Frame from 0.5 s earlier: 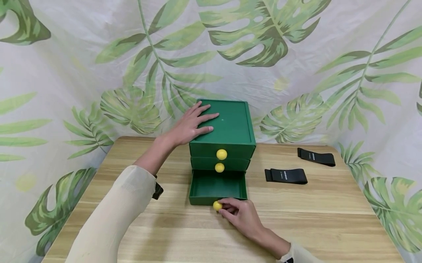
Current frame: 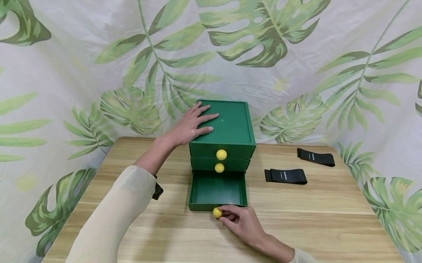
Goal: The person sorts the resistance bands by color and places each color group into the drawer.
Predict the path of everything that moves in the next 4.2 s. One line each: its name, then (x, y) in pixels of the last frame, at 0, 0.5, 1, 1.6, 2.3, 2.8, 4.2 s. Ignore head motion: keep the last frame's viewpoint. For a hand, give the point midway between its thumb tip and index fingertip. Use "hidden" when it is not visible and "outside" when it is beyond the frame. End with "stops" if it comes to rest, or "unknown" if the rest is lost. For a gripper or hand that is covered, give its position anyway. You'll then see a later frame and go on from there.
right hand: (210, 213) (219, 214) (238, 203) (257, 191) (275, 180) (285, 175) (291, 174)

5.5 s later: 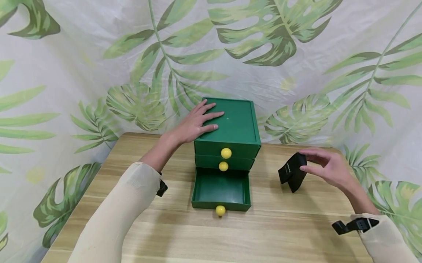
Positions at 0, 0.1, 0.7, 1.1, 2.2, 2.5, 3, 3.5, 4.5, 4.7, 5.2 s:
black resistance band: (293, 170) (292, 170) (279, 172) (266, 173) (221, 178) (212, 180) (211, 184) (220, 191) (224, 193) stops
right hand: (291, 160) (291, 160) (279, 163) (265, 165) (216, 172) (206, 174) (204, 180) (219, 184) (229, 187) (233, 186) (250, 180)

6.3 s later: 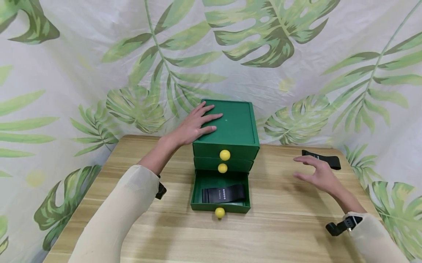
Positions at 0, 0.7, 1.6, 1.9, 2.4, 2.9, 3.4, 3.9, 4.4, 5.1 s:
black resistance band: (322, 159) (322, 159) (314, 158) (313, 158) (313, 162) (309, 165) (307, 167) (306, 169) (305, 168) (299, 169)
right hand: (285, 167) (297, 159) (298, 157) (298, 157) (298, 161) (295, 165) (292, 166) (290, 167) (290, 167) (287, 163)

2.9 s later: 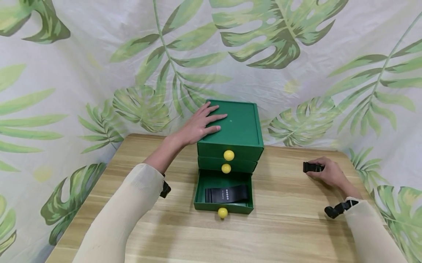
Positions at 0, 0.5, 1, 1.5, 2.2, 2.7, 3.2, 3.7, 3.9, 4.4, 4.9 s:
black resistance band: (314, 167) (312, 169) (310, 170) (309, 170) (304, 171) (296, 170) (285, 174) (268, 179) (260, 180) (242, 181) (229, 185)
right hand: (298, 167) (296, 168) (294, 169) (294, 169) (291, 165) (285, 165) (276, 170) (257, 177) (249, 179) (230, 181) (217, 185)

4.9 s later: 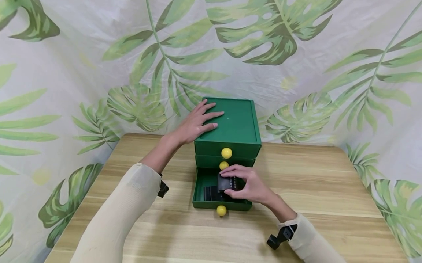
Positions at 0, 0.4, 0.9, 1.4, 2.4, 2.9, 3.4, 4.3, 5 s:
green drawer with yellow knob: (222, 192) (222, 192) (222, 192) (222, 192) (222, 192) (222, 192) (222, 192) (224, 189) (223, 184)
black resistance band: (227, 183) (223, 187) (218, 191) (219, 193) (223, 187) stops
right hand: (215, 184) (211, 188) (210, 189) (215, 192) (213, 213) (215, 211) (214, 213) (215, 205) (214, 195)

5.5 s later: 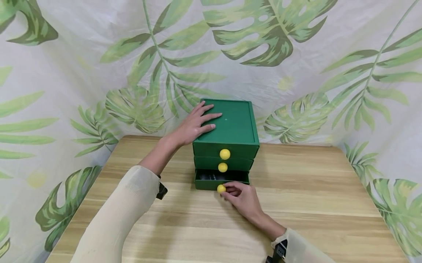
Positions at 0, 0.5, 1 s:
right hand: (213, 189) (214, 182) (215, 178)

